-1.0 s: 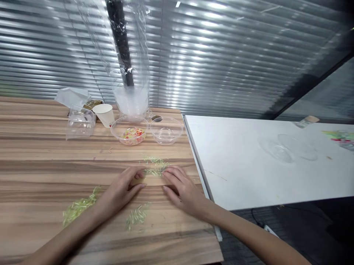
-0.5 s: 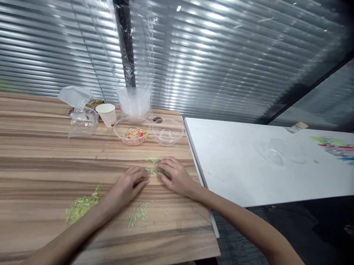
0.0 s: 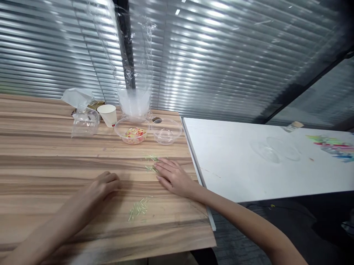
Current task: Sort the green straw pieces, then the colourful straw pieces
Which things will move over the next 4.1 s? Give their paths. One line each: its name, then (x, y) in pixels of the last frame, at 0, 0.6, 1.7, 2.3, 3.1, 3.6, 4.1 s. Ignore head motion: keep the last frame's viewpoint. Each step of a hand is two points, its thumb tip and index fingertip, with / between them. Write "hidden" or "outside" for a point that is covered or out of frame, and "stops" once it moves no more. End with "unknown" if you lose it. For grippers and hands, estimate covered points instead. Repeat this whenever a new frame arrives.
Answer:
bunch of green straw pieces: (152, 163) (156, 161) (157, 163) (159, 161) (163, 161) (163, 162) (156, 165)
left hand: (116, 188)/(127, 189) (146, 168)/(150, 161) (148, 171)/(154, 162) (151, 171)/(156, 159) (158, 169)/(164, 165) (159, 169)/(161, 172) (131, 182)/(131, 187)
right hand: (158, 177)/(152, 168) (158, 180)/(152, 176) (163, 171)/(158, 159) (167, 171)/(160, 168) (167, 174)/(163, 175) stops

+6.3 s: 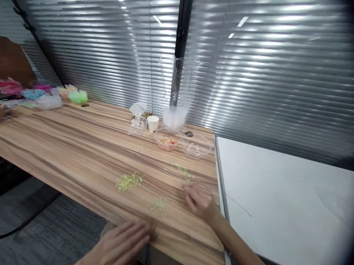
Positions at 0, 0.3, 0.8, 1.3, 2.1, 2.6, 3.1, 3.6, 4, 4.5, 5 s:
bunch of green straw pieces: (183, 172) (183, 172) (183, 172) (183, 172) (183, 172) (183, 172) (183, 172) (183, 172) (183, 172) (183, 172) (177, 166)
left hand: (133, 260)/(150, 242) (141, 223)/(152, 208) (133, 184)/(140, 180) (146, 174)/(145, 176) (139, 196)/(141, 196) (138, 187)/(143, 183) (141, 186)/(143, 186) (168, 207)/(166, 203) (156, 152)/(153, 153) (149, 160)/(140, 164) (162, 166)/(167, 153)
right hand: (188, 192)/(181, 190) (190, 192)/(182, 190) (187, 186)/(182, 187) (189, 179)/(185, 180) (188, 174)/(187, 176) (185, 176)/(182, 174) (177, 173)/(173, 171) (187, 165)/(182, 164) (190, 165)/(184, 165) (189, 166)/(185, 164) (182, 161)/(178, 157)

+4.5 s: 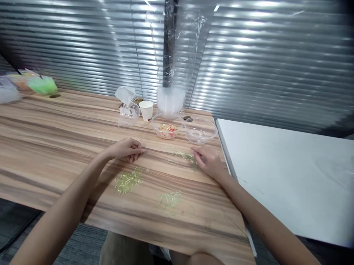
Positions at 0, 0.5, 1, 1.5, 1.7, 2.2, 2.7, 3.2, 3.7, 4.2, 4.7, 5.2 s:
bunch of green straw pieces: (188, 158) (183, 155) (178, 152) (177, 154) (174, 160) (170, 159) (174, 159) (174, 159) (175, 159) (175, 159) (179, 161) (179, 161)
left hand: (149, 153)/(138, 159) (165, 157)/(168, 142) (169, 159)/(172, 142) (166, 168)/(176, 156) (162, 170)/(174, 158) (161, 159)/(167, 145) (152, 160)/(159, 159) (168, 164)/(167, 166) (154, 166)/(152, 167) (168, 164)/(174, 162) (173, 165)/(181, 163) (172, 165)/(180, 165)
right hand: (196, 153)/(190, 151) (187, 149)/(181, 145) (184, 152)/(178, 148) (182, 155)/(175, 148) (180, 164)/(171, 155) (178, 169)/(171, 155) (181, 163)/(173, 154) (180, 164)/(173, 156) (180, 163)/(173, 155) (180, 163)/(172, 157) (183, 159)/(174, 155) (183, 159)/(174, 154)

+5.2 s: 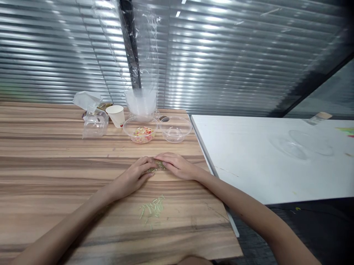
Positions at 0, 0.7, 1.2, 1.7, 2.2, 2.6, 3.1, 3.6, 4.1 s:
left hand: (151, 172)/(160, 169) (149, 175)/(153, 176) (155, 181)/(161, 175) (155, 178)/(163, 162) (151, 174)/(159, 159) (150, 173)/(154, 156) (151, 178)/(161, 164) (151, 180)/(160, 166) (147, 180)/(155, 168)
right hand: (163, 163)/(153, 160) (163, 163)/(153, 160) (163, 162)/(152, 160) (167, 163)/(162, 163) (169, 162)/(161, 161) stops

